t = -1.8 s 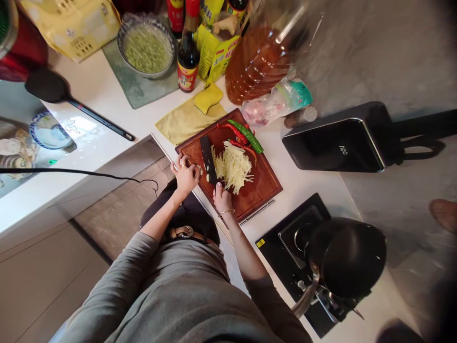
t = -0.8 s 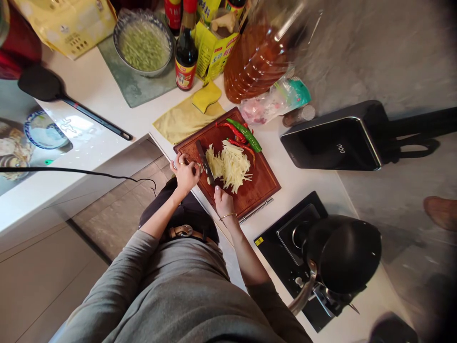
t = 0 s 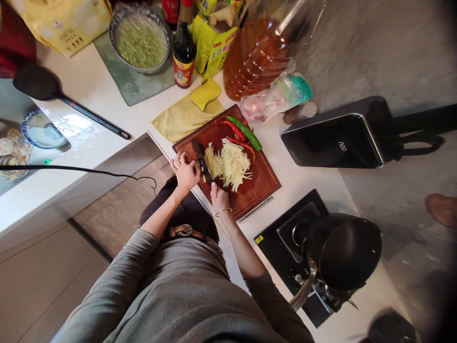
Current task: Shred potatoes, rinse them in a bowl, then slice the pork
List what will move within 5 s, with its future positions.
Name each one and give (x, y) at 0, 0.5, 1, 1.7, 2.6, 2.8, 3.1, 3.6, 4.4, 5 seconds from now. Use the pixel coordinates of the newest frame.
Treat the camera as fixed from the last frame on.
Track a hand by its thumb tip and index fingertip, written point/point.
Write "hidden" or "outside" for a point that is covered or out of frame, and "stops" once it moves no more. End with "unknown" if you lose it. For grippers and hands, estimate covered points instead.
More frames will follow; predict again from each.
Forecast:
black cleaver: (203, 165) (205, 166) (202, 165) (238, 159) (225, 163) (213, 164) (204, 168) (202, 169) (221, 158) (224, 168)
left hand: (198, 167)/(198, 167) (197, 167)/(198, 169) (198, 167)/(198, 168) (219, 163)/(216, 151) (195, 163)/(190, 163) (196, 166)/(194, 169) (196, 167)/(194, 169) (195, 168)/(194, 170) (206, 163)/(204, 164) (198, 151)/(199, 152)
right hand: (212, 183)/(207, 194) (214, 186)/(209, 195) (211, 183)/(206, 193) (243, 178)/(227, 188) (233, 183)/(224, 197) (221, 185)/(213, 198) (214, 187)/(207, 196) (211, 189)/(207, 194) (229, 180)/(218, 192) unknown

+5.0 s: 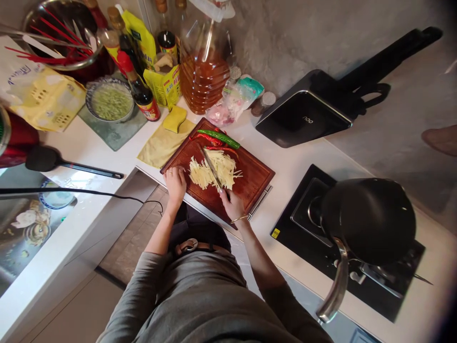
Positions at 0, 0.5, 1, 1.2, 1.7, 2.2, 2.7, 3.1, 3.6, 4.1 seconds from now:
black cleaver: (210, 177) (215, 183) (210, 191) (211, 191) (208, 191) (214, 198) (212, 200) (208, 186) (201, 179) (188, 197)
small round potato slice: hidden (216, 179) (219, 188) (221, 191) (219, 190) (228, 197) (225, 199) (223, 191) (216, 186) (191, 184)
left hand: (181, 170)/(183, 170) (209, 185)/(205, 163) (212, 181)/(210, 152) (216, 173)/(214, 148) (204, 166)/(198, 145) (200, 165)/(194, 149) (211, 170)/(211, 173) (176, 176)/(175, 181) (186, 181)/(185, 183) (192, 186)/(193, 181)

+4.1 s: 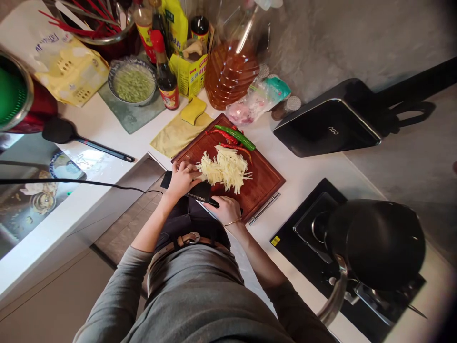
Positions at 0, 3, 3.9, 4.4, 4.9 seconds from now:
black cleaver: (196, 191) (199, 179) (200, 179) (196, 177) (222, 171)
left hand: (201, 179)/(203, 175) (191, 177)/(193, 182) (190, 177)/(193, 182) (189, 178)/(192, 180) (198, 161)/(197, 164)
right hand: (204, 203)/(211, 200) (214, 199)/(215, 206) (213, 197)/(213, 204) (210, 195)/(212, 202) (229, 195)/(228, 198)

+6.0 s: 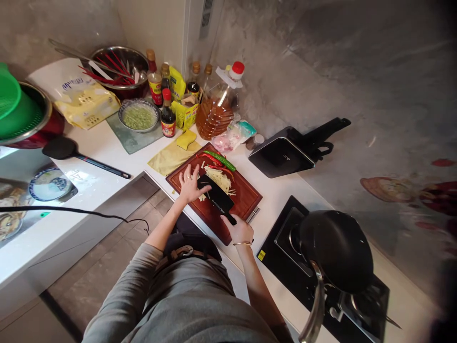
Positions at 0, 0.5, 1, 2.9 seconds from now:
black cleaver: (216, 196) (229, 203) (140, 182) outside
left hand: (209, 187)/(199, 166) (201, 176)/(197, 167) (50, 194)/(63, 190) outside
right hand: (223, 216)/(231, 215) (238, 225)/(241, 227) (159, 199)/(167, 202) outside

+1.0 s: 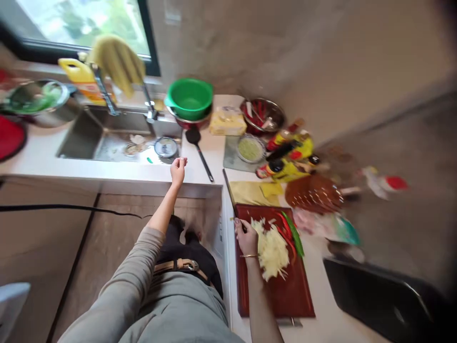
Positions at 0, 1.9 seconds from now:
black cleaver: (230, 193) (117, 127)
left hand: (181, 158)/(186, 160) (98, 129)/(99, 126)
right hand: (236, 218)/(233, 224) (124, 133)/(123, 134)

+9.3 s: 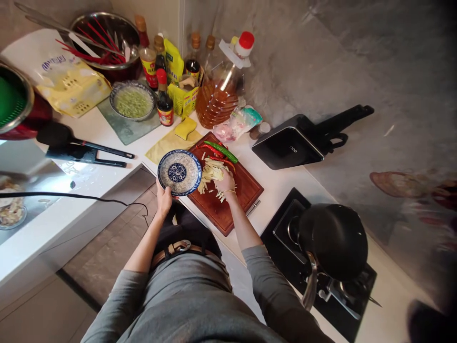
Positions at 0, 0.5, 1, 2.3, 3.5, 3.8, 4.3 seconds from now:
blue and white patterned bowl: (179, 172) (194, 178) hidden (172, 177) (173, 178) (176, 180) (184, 184)
bunch of shredded potato: (214, 172) (193, 168) hidden (171, 179) (172, 178) (175, 181) (184, 185)
bunch of shredded potato: hidden (223, 174) (214, 172) (212, 176) (217, 181) (216, 180) (219, 176)
left hand: (172, 186)/(162, 173) (182, 190)/(177, 175) unknown
right hand: (215, 180)/(218, 170) (190, 175)/(192, 161) (211, 170)/(214, 159) (203, 180)/(203, 170) (207, 186)/(224, 168) (206, 190)/(216, 173) (220, 182)/(218, 175)

